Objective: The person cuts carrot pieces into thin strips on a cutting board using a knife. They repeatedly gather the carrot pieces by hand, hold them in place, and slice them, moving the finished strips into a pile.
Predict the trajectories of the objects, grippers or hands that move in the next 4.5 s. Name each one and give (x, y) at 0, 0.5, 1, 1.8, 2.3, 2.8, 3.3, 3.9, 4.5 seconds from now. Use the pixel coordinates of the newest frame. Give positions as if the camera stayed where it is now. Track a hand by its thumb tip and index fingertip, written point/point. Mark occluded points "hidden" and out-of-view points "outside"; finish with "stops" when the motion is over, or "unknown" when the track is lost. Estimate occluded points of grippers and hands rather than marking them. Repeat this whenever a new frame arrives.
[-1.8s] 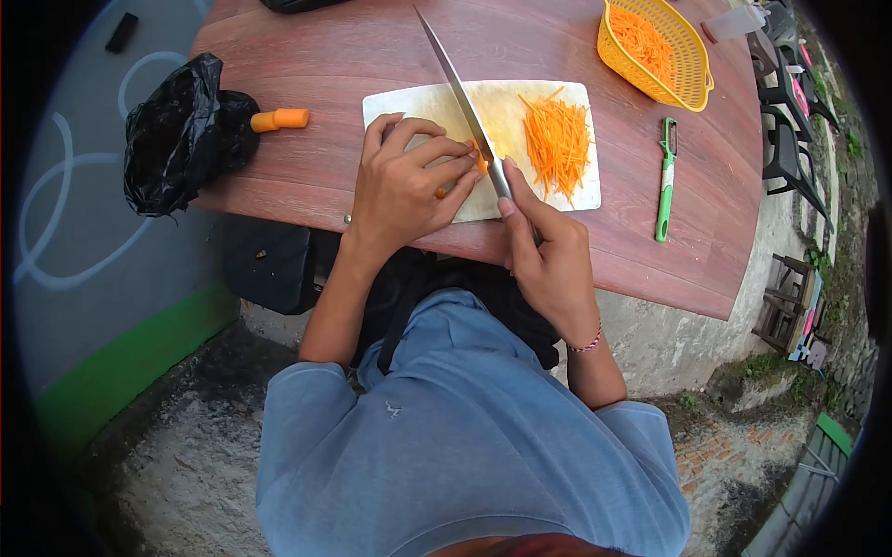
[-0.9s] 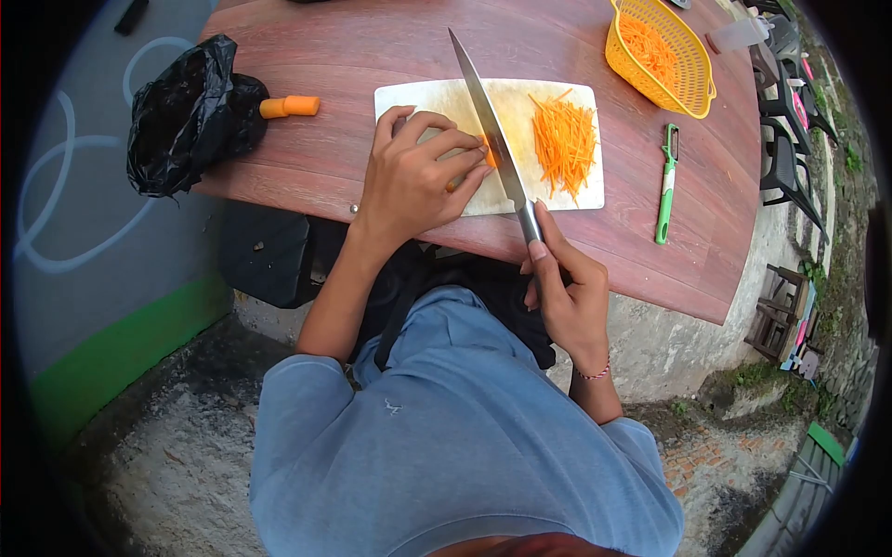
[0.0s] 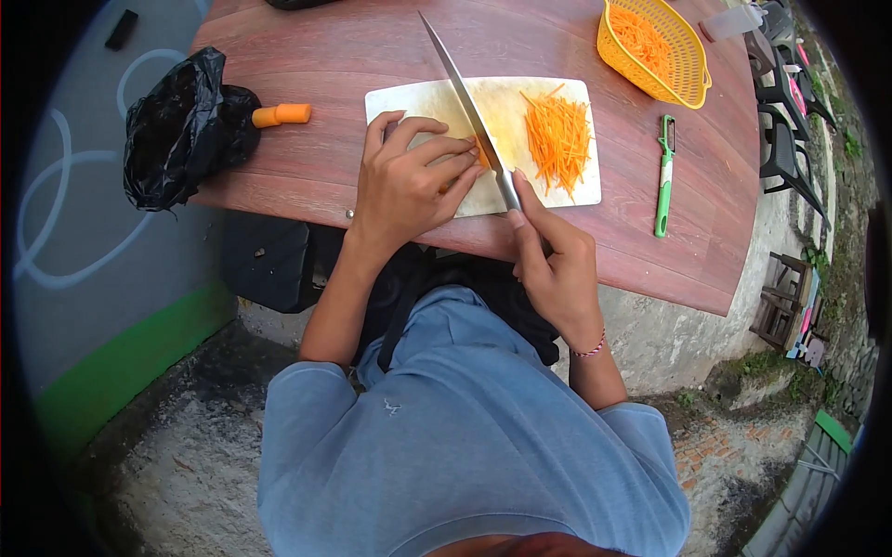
large steel kitchen knife: (488, 145) (493, 157) (485, 148) (489, 155) (489, 163) (491, 158) (491, 161) (479, 140) (500, 150)
right hand: (511, 220)/(511, 177) (521, 236)/(518, 190) (501, 227)/(505, 177) (513, 238)/(513, 192) (509, 244)/(511, 198) (513, 236)/(514, 193) (514, 244)/(514, 200) (495, 213)/(496, 165) (521, 232)/(522, 188)

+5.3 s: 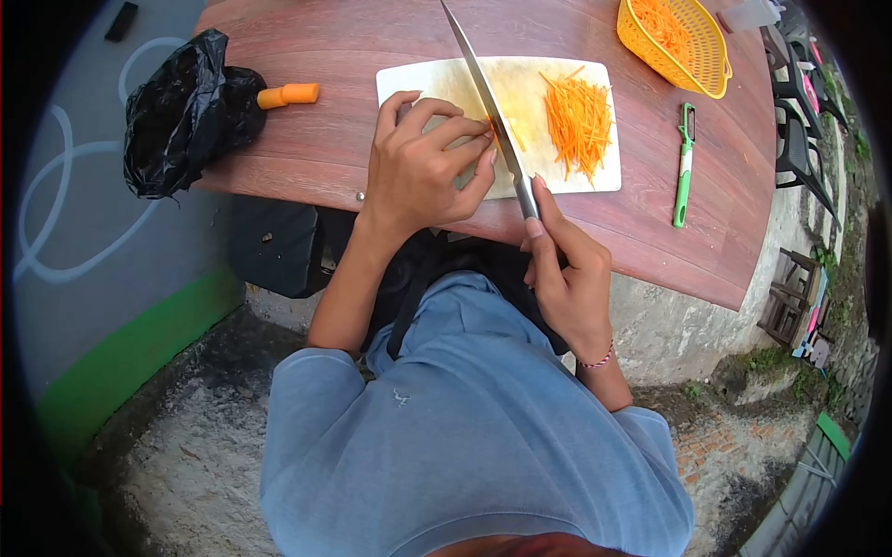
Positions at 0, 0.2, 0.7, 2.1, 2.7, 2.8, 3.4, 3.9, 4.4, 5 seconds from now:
large steel kitchen knife: (505, 141) (503, 139) (491, 112) (537, 135) (540, 144) (540, 144) (518, 155) (521, 158) (535, 152) (533, 162)
thin carrot slice: hidden hidden hidden hidden hidden hidden hidden (434, 134) (502, 142) (504, 134)
left hand: (485, 153)/(485, 139) (486, 153)/(485, 141) (484, 153)/(485, 141) (553, 190)/(553, 133) (591, 208)/(596, 144) (582, 189)/(586, 142) (423, 152)/(407, 141) (425, 142)/(413, 127) (488, 135)/(499, 120) (484, 156)/(487, 137)
right hand: (528, 230)/(530, 181) (527, 232)/(528, 182) (513, 188)/(513, 141) (561, 231)/(579, 197) (563, 237)/(578, 202) (563, 238)/(579, 202) (544, 235)/(552, 199) (548, 233)/(554, 197) (561, 228)/(561, 191) (566, 240)/(565, 203)

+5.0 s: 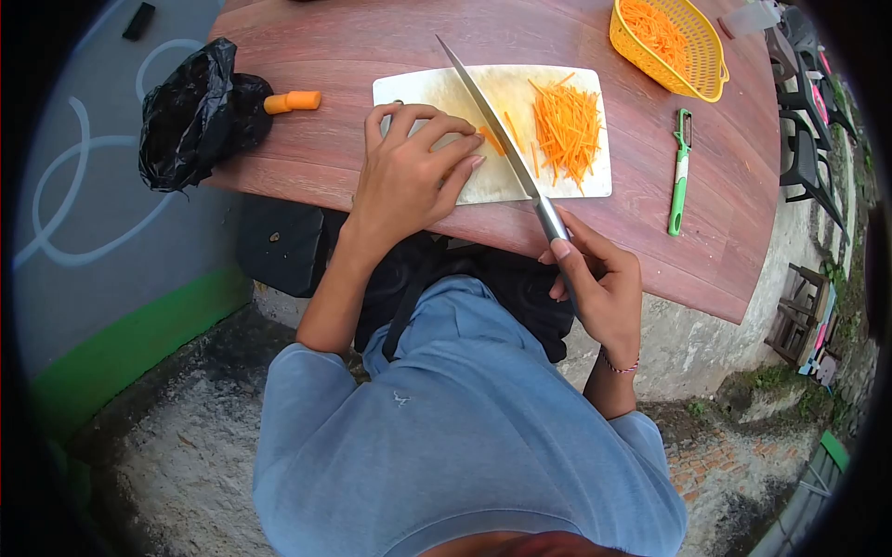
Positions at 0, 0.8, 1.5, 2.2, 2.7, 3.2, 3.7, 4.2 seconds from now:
large steel kitchen knife: (520, 167) (511, 162) (506, 159) (529, 149) (511, 161) (497, 139) (529, 138) (503, 149)
right hand: (551, 243)/(552, 208) (540, 242)/(539, 205) (531, 237)/(532, 206) (554, 226)/(554, 195) (539, 234)/(540, 200) (526, 210)/(527, 185) (555, 210)/(552, 181) (536, 219)/(532, 189)

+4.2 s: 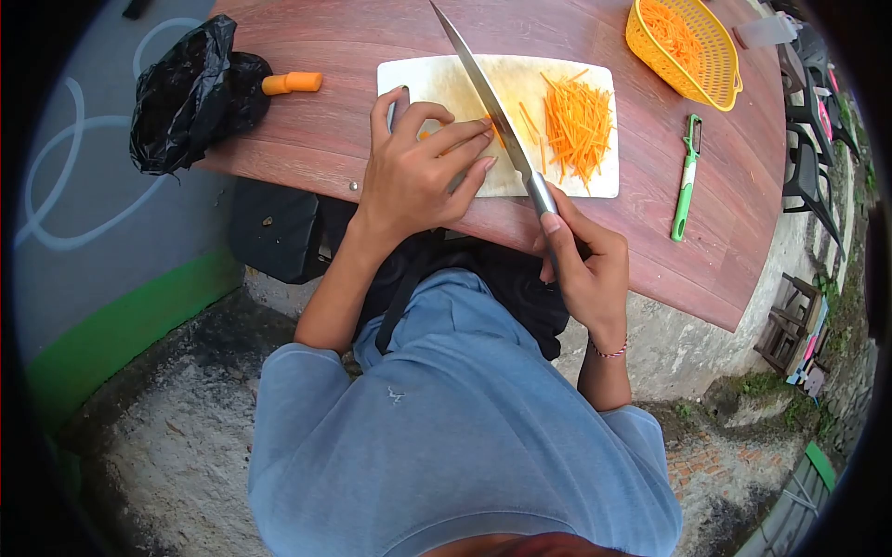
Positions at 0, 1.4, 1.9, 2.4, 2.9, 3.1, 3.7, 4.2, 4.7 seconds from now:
large steel kitchen knife: (511, 142) (511, 141) (501, 132) (532, 139) (509, 135) (550, 131) (538, 135) stops
thin carrot slice: hidden hidden hidden hidden (440, 148) (440, 148) (440, 148) (443, 151) (500, 123)
left hand: (483, 161)/(484, 138) (484, 159)/(479, 142) (484, 161)/(481, 141) (484, 161)/(480, 143) (453, 155)/(456, 138) (426, 146)/(428, 125) (421, 142)/(412, 128) (424, 144)/(420, 129) (475, 116)/(486, 103)
right hand: (542, 218)/(539, 186) (541, 214)/(538, 181) (535, 200)/(534, 171) (562, 209)/(558, 178) (543, 201)/(538, 172) (573, 195)/(567, 169) (562, 208)/(559, 174) stops

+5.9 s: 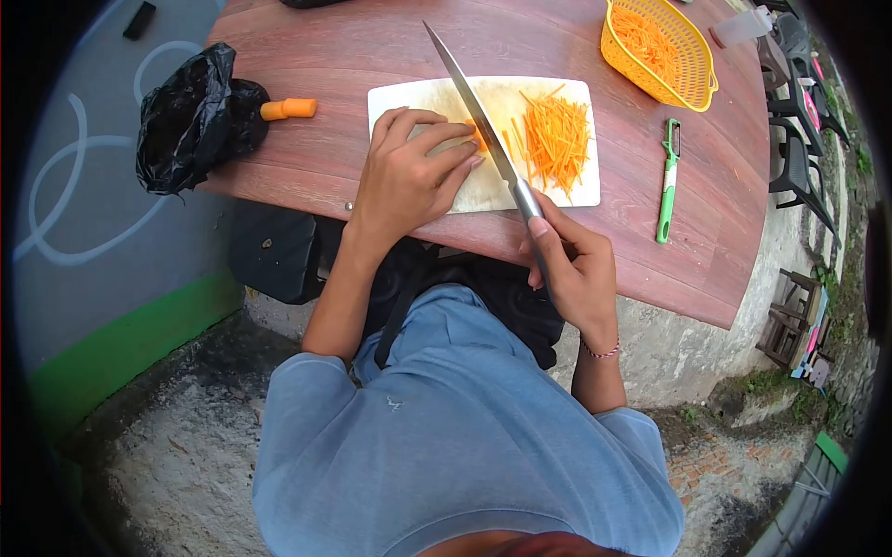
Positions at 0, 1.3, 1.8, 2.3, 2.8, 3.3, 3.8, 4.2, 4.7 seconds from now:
large steel kitchen knife: (502, 156) (506, 150) (495, 148) (512, 150) (511, 145) (489, 148) (477, 133) (517, 145) (485, 149)
right hand: (530, 223)/(526, 191) (532, 221)/(535, 187) (529, 225)/(526, 188) (538, 219)/(542, 178) (540, 218)/(539, 181) (516, 222)/(516, 187) (497, 197)/(502, 165) (534, 219)/(535, 191) (512, 224)/(514, 191)

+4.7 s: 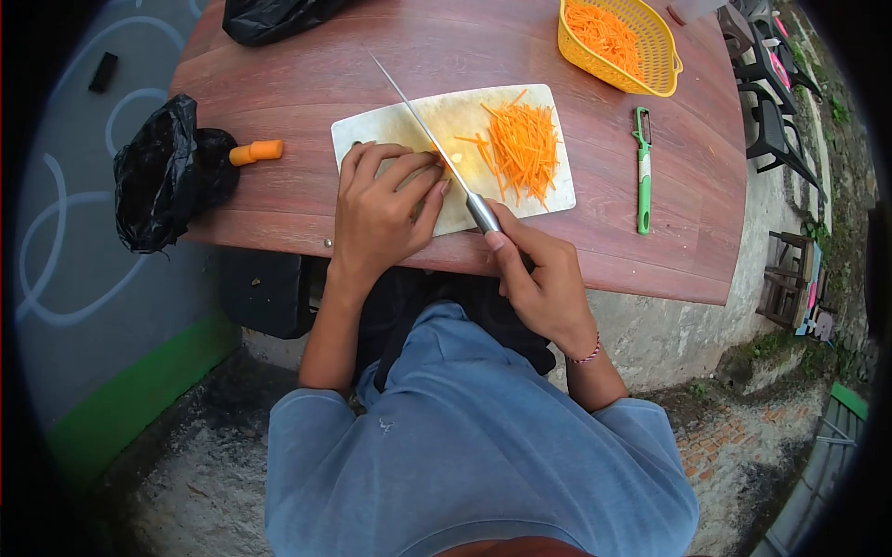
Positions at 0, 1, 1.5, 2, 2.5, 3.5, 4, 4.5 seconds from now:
large steel kitchen knife: (453, 170) (467, 159) (452, 162) (426, 146) (469, 160) (434, 146) (469, 169) (466, 158)
left hand: (437, 185)/(435, 171) (436, 186)/(439, 170) (436, 185)/(439, 170) (432, 193)/(432, 179) (435, 183)/(440, 169) (436, 185)/(437, 171) (440, 188)/(443, 169) (449, 199)/(450, 174)
right hand: (489, 242)/(487, 208) (500, 230)/(500, 197) (490, 233)/(486, 199) (460, 221)/(466, 184) (506, 227)/(500, 194) (477, 202)/(473, 174) (519, 226)/(505, 199) (513, 220)/(504, 193)

